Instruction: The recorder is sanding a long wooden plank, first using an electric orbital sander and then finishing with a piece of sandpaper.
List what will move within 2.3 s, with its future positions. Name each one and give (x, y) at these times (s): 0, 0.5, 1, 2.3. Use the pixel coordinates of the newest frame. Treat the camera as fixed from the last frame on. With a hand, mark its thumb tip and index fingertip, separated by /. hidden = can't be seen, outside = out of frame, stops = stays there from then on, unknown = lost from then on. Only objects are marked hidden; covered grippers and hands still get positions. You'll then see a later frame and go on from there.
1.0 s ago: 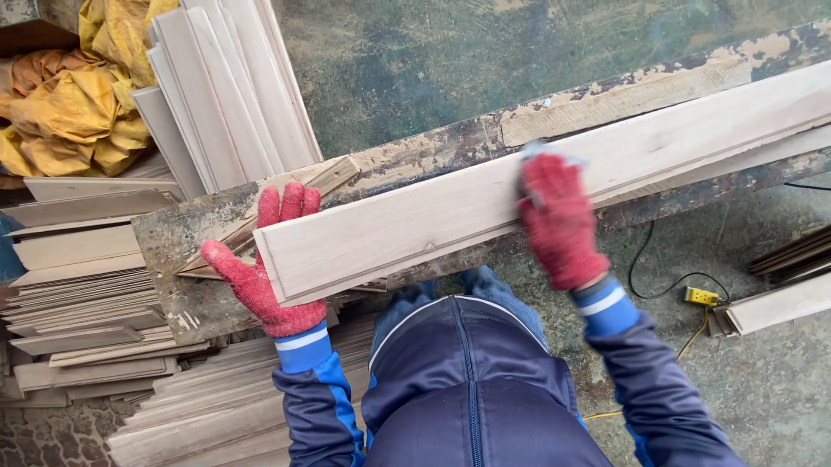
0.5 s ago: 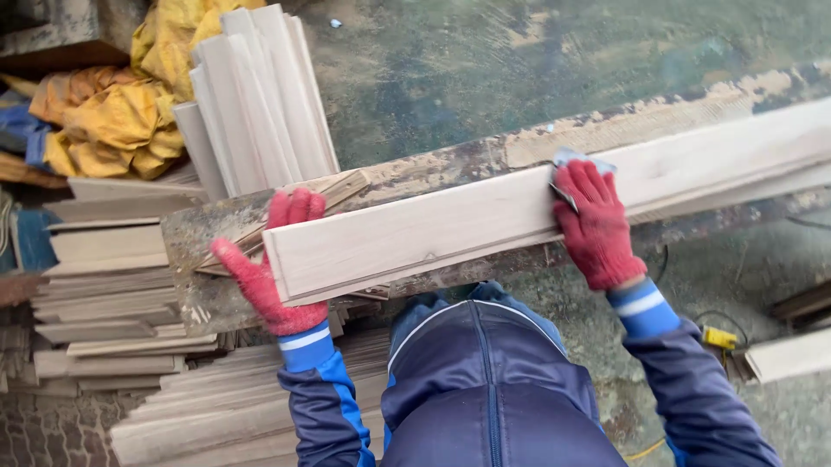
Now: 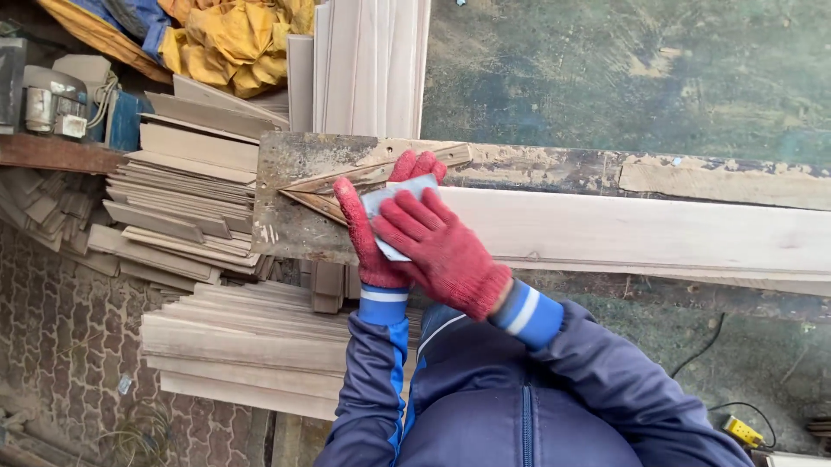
long pale wooden plank: (630, 236) (658, 224) (703, 232) (690, 245)
blue-gray sandpaper piece: (399, 214) (506, 236) (671, 251) outside
left hand: (336, 184)/(411, 151) (341, 167)/(413, 139) (350, 175)/(426, 143) (483, 272)/(500, 232)
right hand: (390, 261)/(376, 217) (481, 272)/(482, 229) (615, 268)/(645, 238) (783, 263)/(807, 225)

